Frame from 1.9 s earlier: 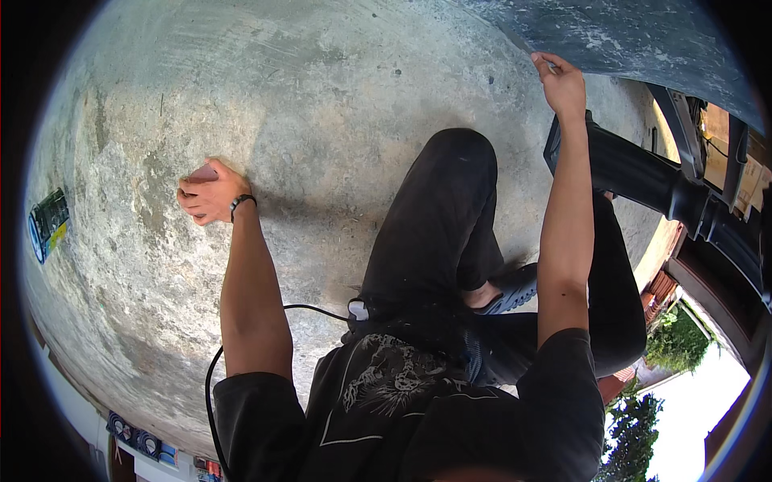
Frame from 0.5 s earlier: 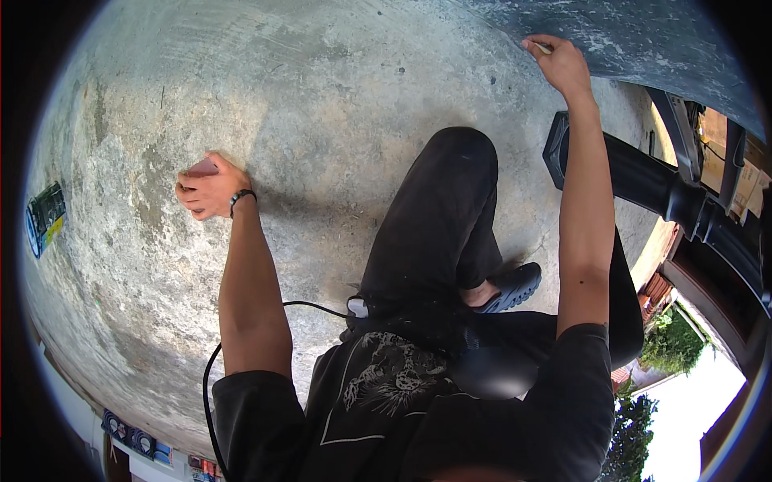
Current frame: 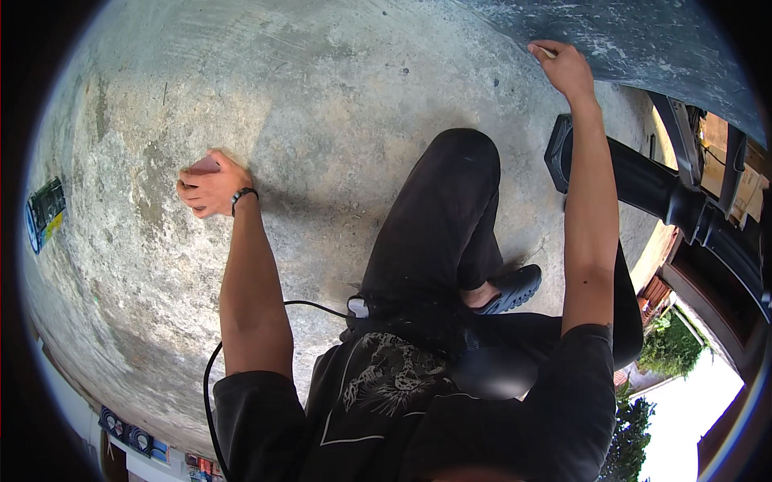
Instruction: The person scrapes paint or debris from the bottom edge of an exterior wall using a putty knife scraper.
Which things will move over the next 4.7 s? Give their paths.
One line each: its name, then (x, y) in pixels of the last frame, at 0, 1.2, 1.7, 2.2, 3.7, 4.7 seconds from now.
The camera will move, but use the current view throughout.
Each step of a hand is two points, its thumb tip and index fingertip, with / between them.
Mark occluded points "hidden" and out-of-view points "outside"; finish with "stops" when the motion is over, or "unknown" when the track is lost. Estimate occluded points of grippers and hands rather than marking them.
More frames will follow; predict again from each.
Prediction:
putty knife scraper with wooden handle: (537, 47) (503, 58) (496, 54) (510, 60) (542, 72) (507, 87)
right hand: (528, 44)/(532, 39) (511, 81)/(509, 65) (508, 77)/(505, 61) (516, 79)/(517, 67) (543, 78)/(543, 74) (509, 102)/(506, 92)

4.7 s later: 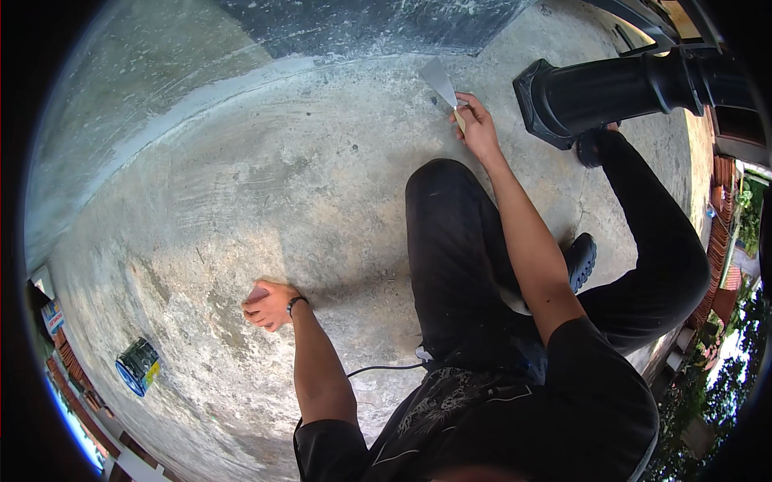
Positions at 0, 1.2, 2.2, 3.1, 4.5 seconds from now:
putty knife scraper with wooden handle: (449, 95) (468, 69) (458, 68) (450, 65) (440, 59)
right hand: (460, 107)/(452, 100) (472, 74)/(468, 64) (467, 77)/(466, 68) (459, 77)/(455, 68) (451, 66)/(446, 61)

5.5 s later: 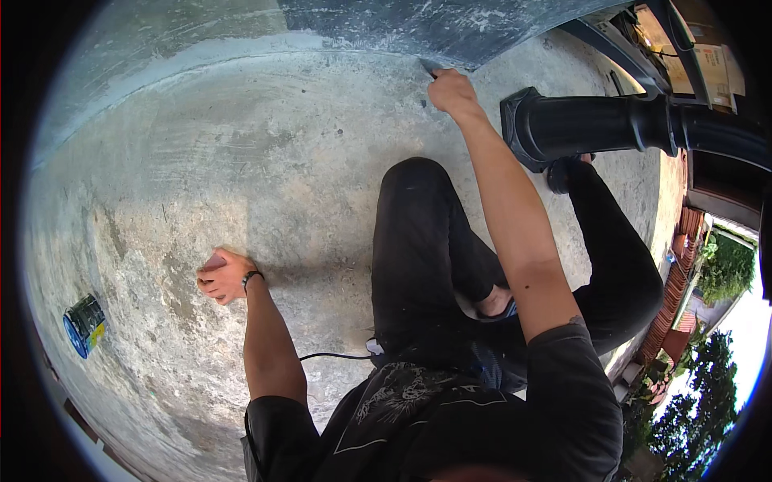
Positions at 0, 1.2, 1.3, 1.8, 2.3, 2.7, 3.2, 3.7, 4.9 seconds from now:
right hand: (436, 83)/(437, 74) (450, 75)/(446, 68) (451, 74)/(447, 69) (437, 82)/(434, 73) (447, 81)/(444, 73) (443, 78)/(441, 74) (444, 77)/(438, 68) (449, 80)/(440, 72) (420, 93)/(424, 74)

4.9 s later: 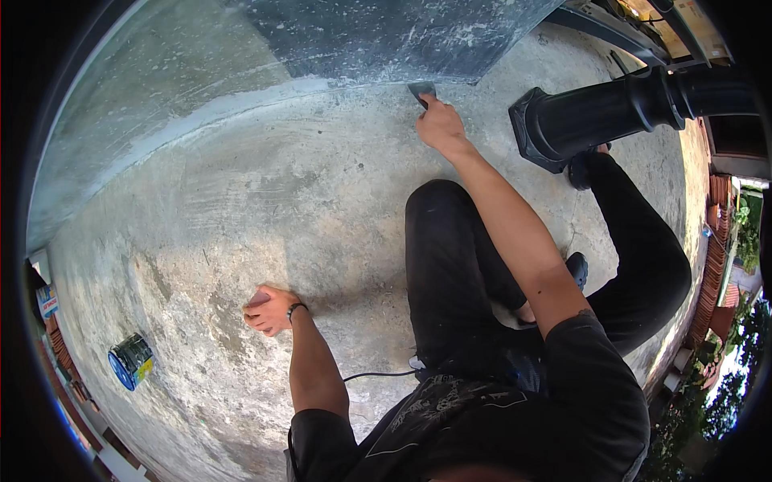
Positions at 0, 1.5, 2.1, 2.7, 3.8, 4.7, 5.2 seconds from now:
putty knife scraper with wooden handle: (425, 98) (470, 93) (463, 94) (459, 96) (459, 93) (454, 94) (446, 92)
right hand: (427, 116)/(427, 96) (476, 101)/(473, 95) (472, 102)/(470, 96) (468, 104)/(467, 98) (465, 101)/(466, 95) (462, 102)/(463, 96) (457, 101)/(457, 95)

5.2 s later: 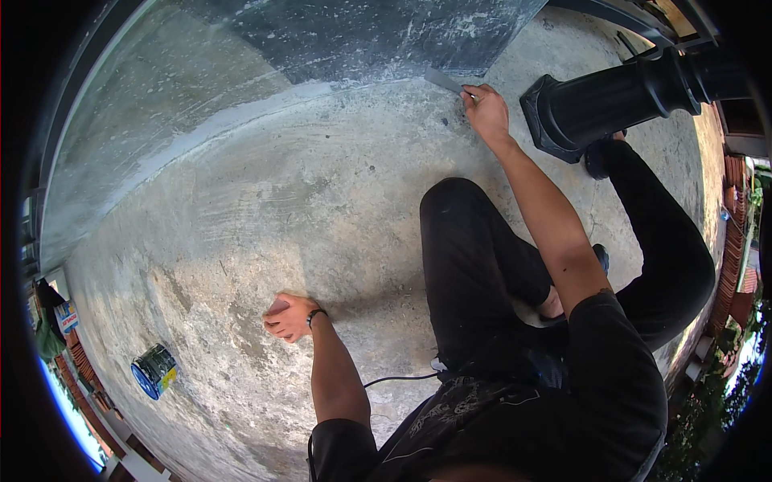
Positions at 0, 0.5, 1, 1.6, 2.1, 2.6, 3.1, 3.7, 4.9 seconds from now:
putty knife scraper with wooden handle: (455, 87) (463, 88) (459, 89) (456, 87) (455, 89) (471, 118) (426, 112) (439, 77) (432, 81)
right hand: (467, 95)/(466, 89) (471, 95)/(471, 89) (469, 98)/(469, 92) (464, 94)/(464, 88) (465, 94)/(465, 88) (469, 132)/(472, 115) (435, 128)/(431, 116) (445, 76)/(439, 73) (435, 84)/(436, 79)

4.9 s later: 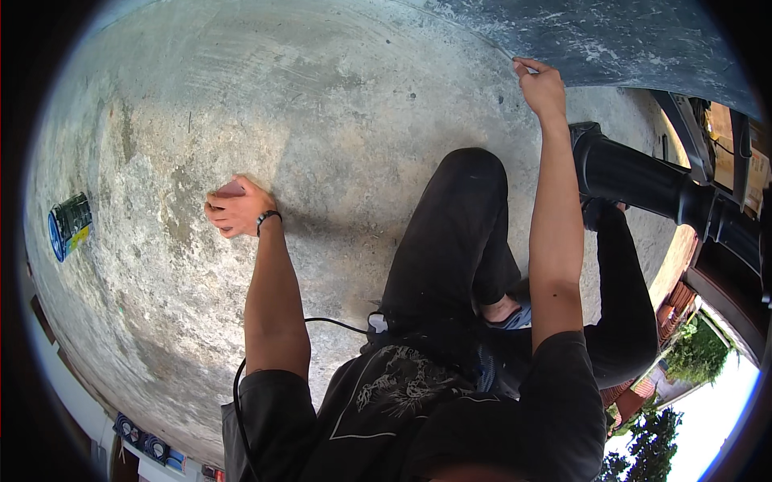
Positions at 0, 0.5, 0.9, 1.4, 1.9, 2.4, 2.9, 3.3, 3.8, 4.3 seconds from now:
putty knife scraper with wooden handle: (515, 60) (467, 62) (470, 65) (465, 63) (456, 42) (474, 48) (453, 39) (458, 42) (445, 42) (443, 49)
right hand: (518, 64)/(518, 61) (472, 82)/(479, 69) (466, 84)/(471, 75) (465, 79)/(468, 76) (456, 61)/(461, 45) (471, 63)/(473, 52) (459, 54)/(460, 45) (459, 58)/(466, 51) (445, 52)/(448, 63) (439, 59)/(442, 65)

